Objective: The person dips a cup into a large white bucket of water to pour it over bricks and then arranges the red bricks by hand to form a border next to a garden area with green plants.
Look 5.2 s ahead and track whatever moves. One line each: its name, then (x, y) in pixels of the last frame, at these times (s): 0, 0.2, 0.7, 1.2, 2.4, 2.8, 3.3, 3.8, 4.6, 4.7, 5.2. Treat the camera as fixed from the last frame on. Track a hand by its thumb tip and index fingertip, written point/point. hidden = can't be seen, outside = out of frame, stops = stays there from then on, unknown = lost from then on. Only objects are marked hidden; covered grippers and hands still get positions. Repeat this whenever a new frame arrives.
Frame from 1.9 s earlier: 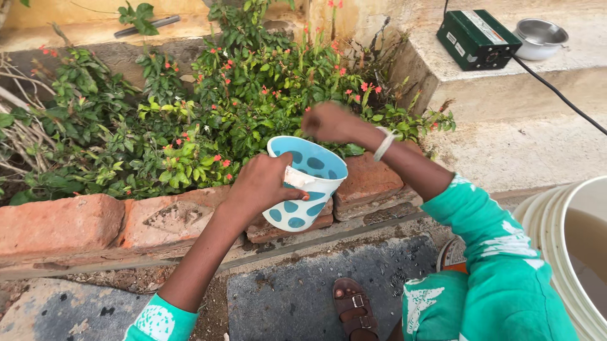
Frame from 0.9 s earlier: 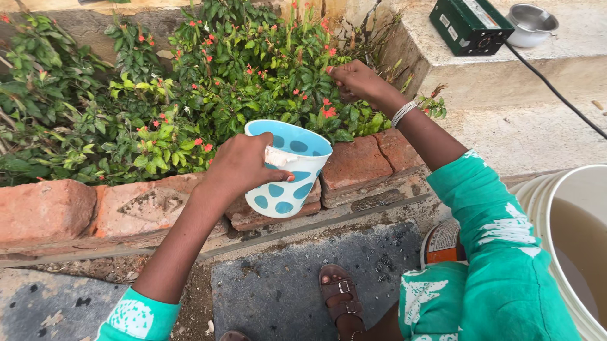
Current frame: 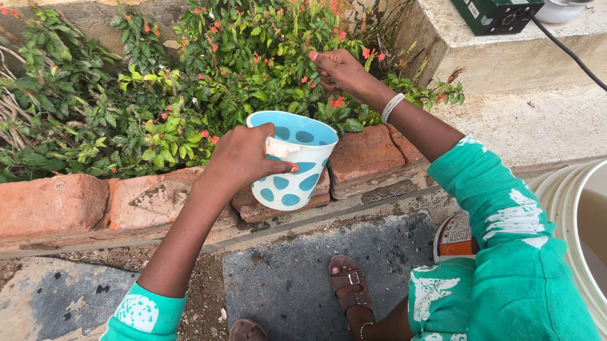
right hand: (314, 53)/(332, 73) (311, 58)/(332, 77) (306, 66)/(329, 84) (304, 86)/(310, 94) (305, 66)/(329, 78) (335, 94)/(359, 101) (340, 122)/(362, 125) (337, 101)/(364, 110) (342, 162)/(338, 169) (342, 160)/(341, 168) (345, 123)/(343, 135)

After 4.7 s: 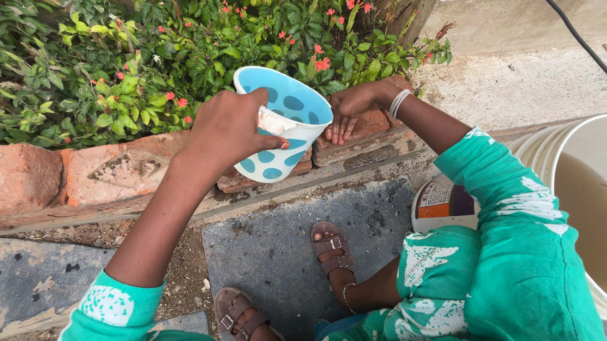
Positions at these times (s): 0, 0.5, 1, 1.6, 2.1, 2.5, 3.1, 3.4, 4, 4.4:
left hand: (287, 150)/(261, 112) (286, 151)/(258, 116) (285, 151)/(258, 115) (284, 152)/(256, 116) (287, 156)/(261, 121) (289, 160)/(273, 121) (288, 160)/(267, 122) (282, 158)/(260, 119) stops
right hand: (332, 126)/(330, 135) (336, 85)/(333, 99) (334, 111)/(332, 130) (335, 116)/(339, 134) (336, 113)/(337, 130) (311, 107)/(304, 104) outside/(377, 5) outside outside outside/(471, 2)

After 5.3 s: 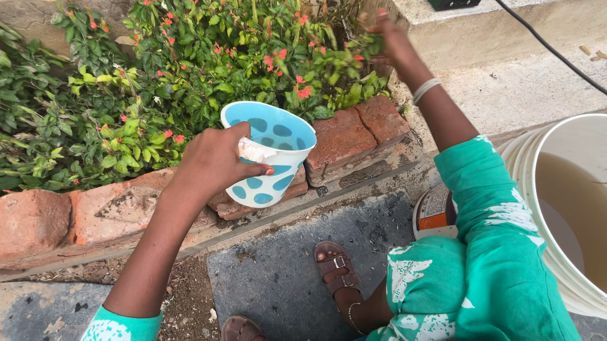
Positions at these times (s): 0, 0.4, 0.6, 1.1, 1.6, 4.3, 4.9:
white cup with blue spots: (267, 153) (272, 149) (275, 147) (265, 144) (281, 140) (277, 137) (275, 135)
left hand: (270, 174)/(248, 141) (272, 178)/(255, 144) (274, 179)/(258, 140) (263, 167)/(237, 138) (278, 155)/(256, 129) (279, 158)/(246, 128) (277, 157)/(247, 126)
right hand: (383, 13)/(368, 31) (271, 103)/(279, 76) (286, 100)/(282, 87) (316, 104)/(306, 107) (311, 91)/(308, 96) unknown

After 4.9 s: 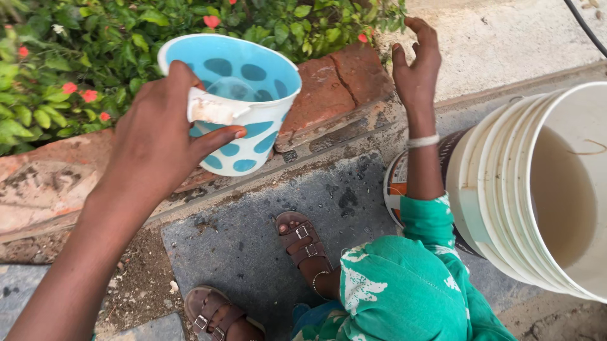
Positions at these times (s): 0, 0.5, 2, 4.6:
white cup with blue spots: (235, 104) (227, 109) (186, 119) (226, 90)
left hand: (239, 136)/(192, 89) (202, 137)/(183, 73) (142, 91)/(152, 67) (194, 126)/(164, 103)
right hand: (394, 46)/(400, 21) (245, 127)/(253, 97) (164, 105)/(159, 65) (387, 43)/(393, 17)

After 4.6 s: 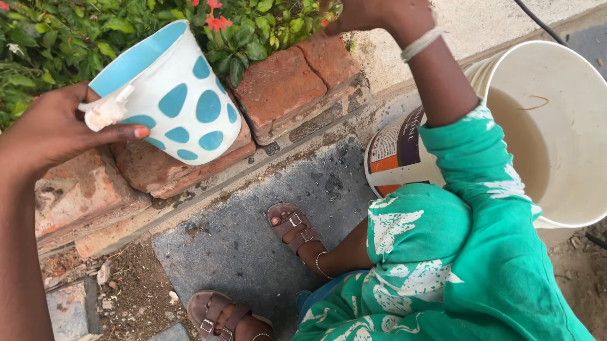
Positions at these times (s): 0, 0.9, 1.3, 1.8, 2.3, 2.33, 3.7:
white cup with blue spots: (171, 98) (172, 94) (171, 89) (170, 91) (165, 85) (165, 86) (184, 86)
small broken red brick piece: (328, 58) (318, 59) (340, 64) (360, 73) (367, 89) (368, 89) (382, 57)
left hand: (141, 137)/(106, 118) (141, 142)/(107, 119) (143, 136)/(108, 117) (139, 131)/(109, 112) (132, 125)/(111, 107) (132, 125)/(111, 107) (159, 136)/(130, 103)
right hand: (323, 35)/(325, 11) (334, 91)/(306, 33) (335, 70)/(347, 26) (352, 66)/(387, 36) (352, 87)/(379, 54) (353, 89)/(380, 52) (363, 58)/(383, 32)

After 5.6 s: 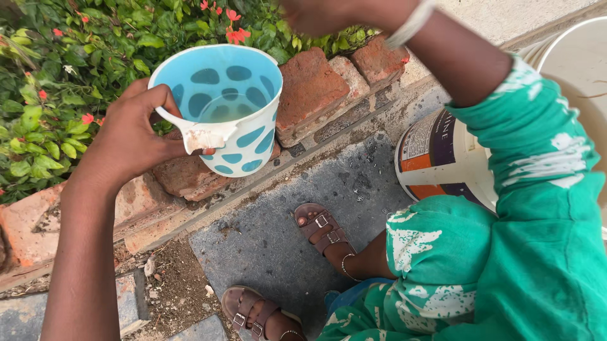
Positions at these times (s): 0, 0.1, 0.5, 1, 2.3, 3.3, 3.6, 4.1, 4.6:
white cup with blue spots: (222, 110) (218, 110) (219, 113) (223, 108) (236, 109) (192, 112) (192, 106) (183, 106) (164, 114)
left hand: (196, 150)/(173, 123) (190, 150)/(173, 125) (195, 162)/(178, 132) (204, 153)/(182, 123) (223, 152)/(196, 116) (37, 153)/outside outside outside outside

